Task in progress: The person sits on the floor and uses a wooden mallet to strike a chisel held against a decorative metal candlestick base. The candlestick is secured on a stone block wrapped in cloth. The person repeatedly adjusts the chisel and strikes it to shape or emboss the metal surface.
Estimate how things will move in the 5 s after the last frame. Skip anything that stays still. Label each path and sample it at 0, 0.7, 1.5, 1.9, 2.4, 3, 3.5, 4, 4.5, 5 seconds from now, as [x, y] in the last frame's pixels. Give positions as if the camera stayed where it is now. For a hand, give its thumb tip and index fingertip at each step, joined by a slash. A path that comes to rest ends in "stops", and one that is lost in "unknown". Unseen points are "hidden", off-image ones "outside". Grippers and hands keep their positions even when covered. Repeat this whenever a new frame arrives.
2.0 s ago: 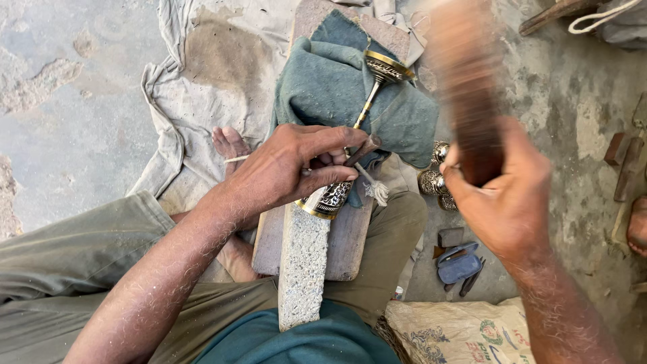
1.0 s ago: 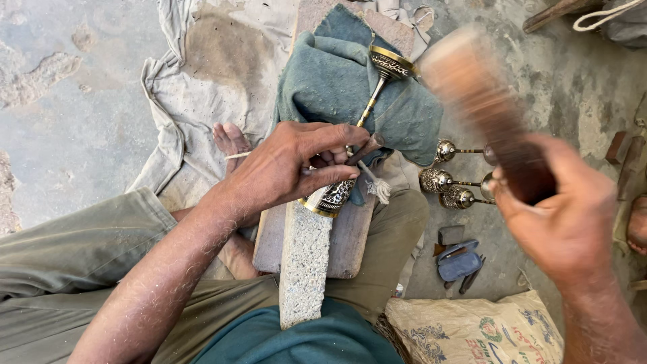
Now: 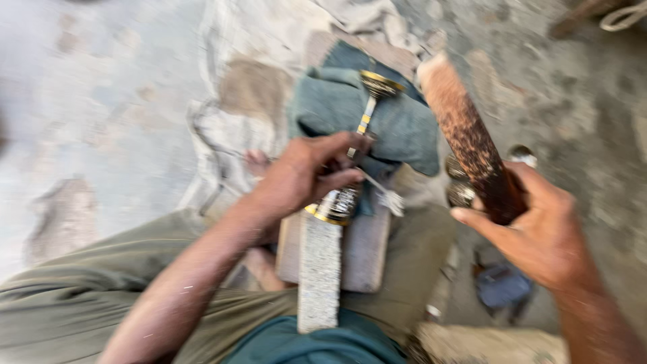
wooden mallet stick: [471, 142] [466, 169] [468, 173] [579, 140] [531, 231] [564, 121] [545, 223] [455, 225] [452, 240] [478, 269]
small metal chisel: [359, 150] [370, 156] [370, 157] [371, 158] [368, 157] [363, 165] [292, 154] [307, 180] [265, 182] [329, 162]
left hand: [360, 178]/[366, 143] [366, 179]/[376, 146] [365, 179]/[378, 144] [364, 183]/[375, 151] [364, 183]/[373, 149] [358, 188]/[366, 157] [305, 185]/[292, 146] [339, 213]/[316, 162] [275, 196]/[281, 183] [339, 189]/[335, 176]
right hand: [467, 216]/[486, 195] [488, 223]/[504, 167] [486, 221]/[500, 163] [498, 214]/[520, 183] [429, 234]/[451, 220] [498, 199]/[503, 176] [436, 229]/[458, 215] [381, 230]/[396, 226] [378, 238]/[394, 233] [392, 242]/[411, 237]

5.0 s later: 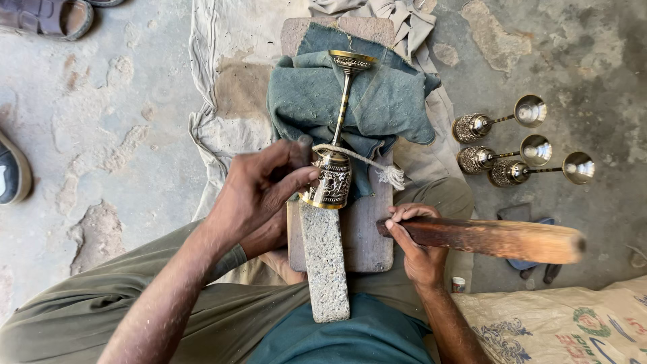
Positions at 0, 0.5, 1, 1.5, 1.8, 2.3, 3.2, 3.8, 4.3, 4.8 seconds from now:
wooden mallet stick: [483, 238] [514, 228] [466, 233] [480, 249] [495, 244] [492, 239] [551, 237] [504, 236] [483, 256] [406, 125]
small metal chisel: [301, 155] [347, 170] [347, 179] [365, 201] [362, 190] [363, 192] [357, 191] [353, 191] [313, 149] [299, 146]
left hand: [315, 179]/[310, 167] [335, 191]/[355, 160] [337, 196]/[363, 170] [341, 205]/[376, 193] [343, 204]/[370, 178] [342, 209]/[372, 184] [341, 207]/[369, 185] [337, 207]/[365, 184] [320, 171]/[305, 155] [318, 167]/[296, 148]
right hand: [392, 223]/[409, 215] [429, 279]/[447, 244] [434, 265]/[463, 243] [437, 277]/[453, 266] [430, 284]/[454, 271] [448, 278]/[469, 265] [456, 272]/[480, 254] [460, 271]/[479, 255] [390, 246]/[399, 231] [460, 173]/[448, 107]

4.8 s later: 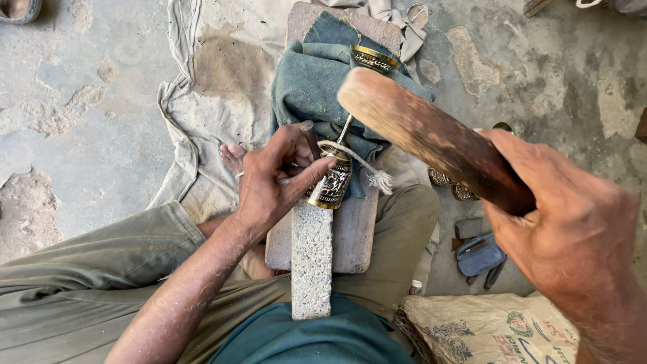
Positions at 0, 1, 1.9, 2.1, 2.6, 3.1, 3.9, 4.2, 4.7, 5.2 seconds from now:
wooden mallet stick: [437, 142] [403, 99] [407, 135] [412, 125] [419, 126] [493, 206] [381, 200] [434, 201] [400, 203] [420, 207]
small metal chisel: [311, 143] [317, 145] [323, 151] [324, 146] [324, 146] [332, 147] [370, 166] [368, 172] stops
left hand: [329, 167]/[308, 144] [329, 168]/[317, 134] [330, 166]/[323, 135] [331, 167]/[323, 136] [331, 166]/[326, 136] [339, 174]/[332, 143] [360, 178]/[381, 156] [357, 182]/[380, 161] [354, 181]/[372, 161] [353, 183]/[374, 158]
right hand: [480, 193]/[486, 133] [461, 158]/[458, 93] [460, 174]/[446, 109] [468, 172]/[457, 117] [472, 164]/[462, 110] [393, 219]/[416, 208] [380, 234]/[390, 219] [392, 231]/[404, 214] [383, 237]/[393, 222] [388, 231]/[401, 215]

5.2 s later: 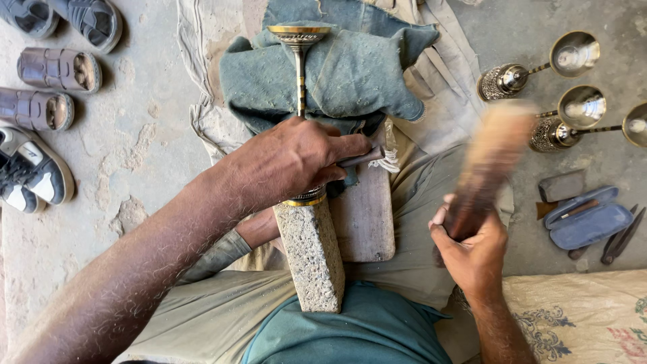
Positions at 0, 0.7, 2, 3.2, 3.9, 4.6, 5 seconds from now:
wooden mallet stick: [483, 180] [456, 175] [539, 290] [515, 168] [492, 162] [449, 161] [474, 162]
left hand: [345, 179]/[371, 142] [344, 181]/[371, 145] [344, 173]/[363, 138] [344, 170]/[355, 135] [342, 171]/[355, 138] [343, 175]/[364, 139] [344, 176]/[369, 140]
right hand: [439, 218]/[454, 195] [430, 224]/[439, 204] [428, 251]/[462, 246] [440, 210]/[454, 197] [443, 204]/[462, 183] [439, 212]/[449, 192] [436, 212]/[450, 189]

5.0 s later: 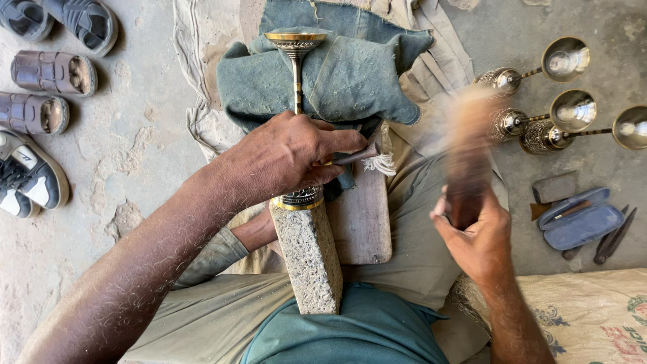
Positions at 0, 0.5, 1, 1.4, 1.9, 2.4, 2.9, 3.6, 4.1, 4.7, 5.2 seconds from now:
wooden mallet stick: [470, 162] [535, 170] [472, 149] [453, 159] [478, 146] [436, 158] [429, 161] [531, 247] [464, 187] [417, 184] [462, 197]
small metal chisel: [356, 156] [350, 145] [350, 152] [349, 140] [350, 145] [353, 143] [351, 147] [352, 163] [350, 162] [352, 165] [353, 166]
left hand: [340, 176]/[364, 141] [338, 166]/[349, 137] [338, 172]/[360, 137] [339, 163]/[352, 132] [338, 166]/[349, 134] [342, 165]/[354, 133] [342, 167]/[359, 134] [341, 184]/[362, 144] [335, 183]/[354, 151] [336, 184]/[361, 149] [337, 185]/[364, 151]
right hand: [434, 211]/[447, 189] [436, 212]/[450, 212] [439, 203]/[451, 176] [435, 210]/[446, 185] [440, 201]/[455, 174] [436, 211]/[442, 189] [442, 208]/[450, 182] [409, 232]/[439, 218] [423, 224]/[442, 203] [413, 237]/[432, 225] [416, 235]/[433, 227]

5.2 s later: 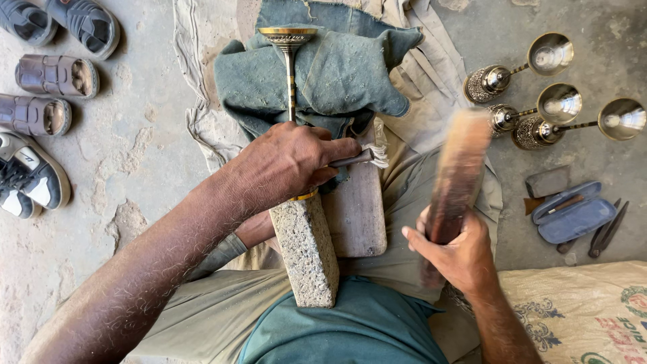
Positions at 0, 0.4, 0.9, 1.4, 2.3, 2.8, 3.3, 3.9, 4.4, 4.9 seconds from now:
wooden mallet stick: [455, 192] [451, 198] [420, 208] [456, 222] [529, 147] [524, 145] [462, 179] [556, 148] [475, 184] [590, 146]
small metal chisel: [351, 160] [351, 160] [352, 165] [281, 124] [322, 158] [330, 161] [331, 166] [334, 170] [325, 177] [306, 165]
left hand: [335, 178]/[361, 145] [336, 180]/[360, 144] [337, 178]/[364, 151] [297, 167]/[284, 147] [314, 186]/[327, 152] [317, 188]/[331, 150] [322, 189]/[337, 153] [322, 190]/[338, 154] [314, 195]/[330, 161] [301, 188]/[313, 156]
right hand: [410, 229]/[427, 221] [416, 233]/[433, 223] [401, 244]/[414, 230] [423, 234]/[435, 222] [497, 206]/[515, 181] [492, 216]/[506, 190] [506, 223]/[505, 186] [512, 222]/[528, 193] [514, 227]/[516, 203] [461, 233]/[486, 214]

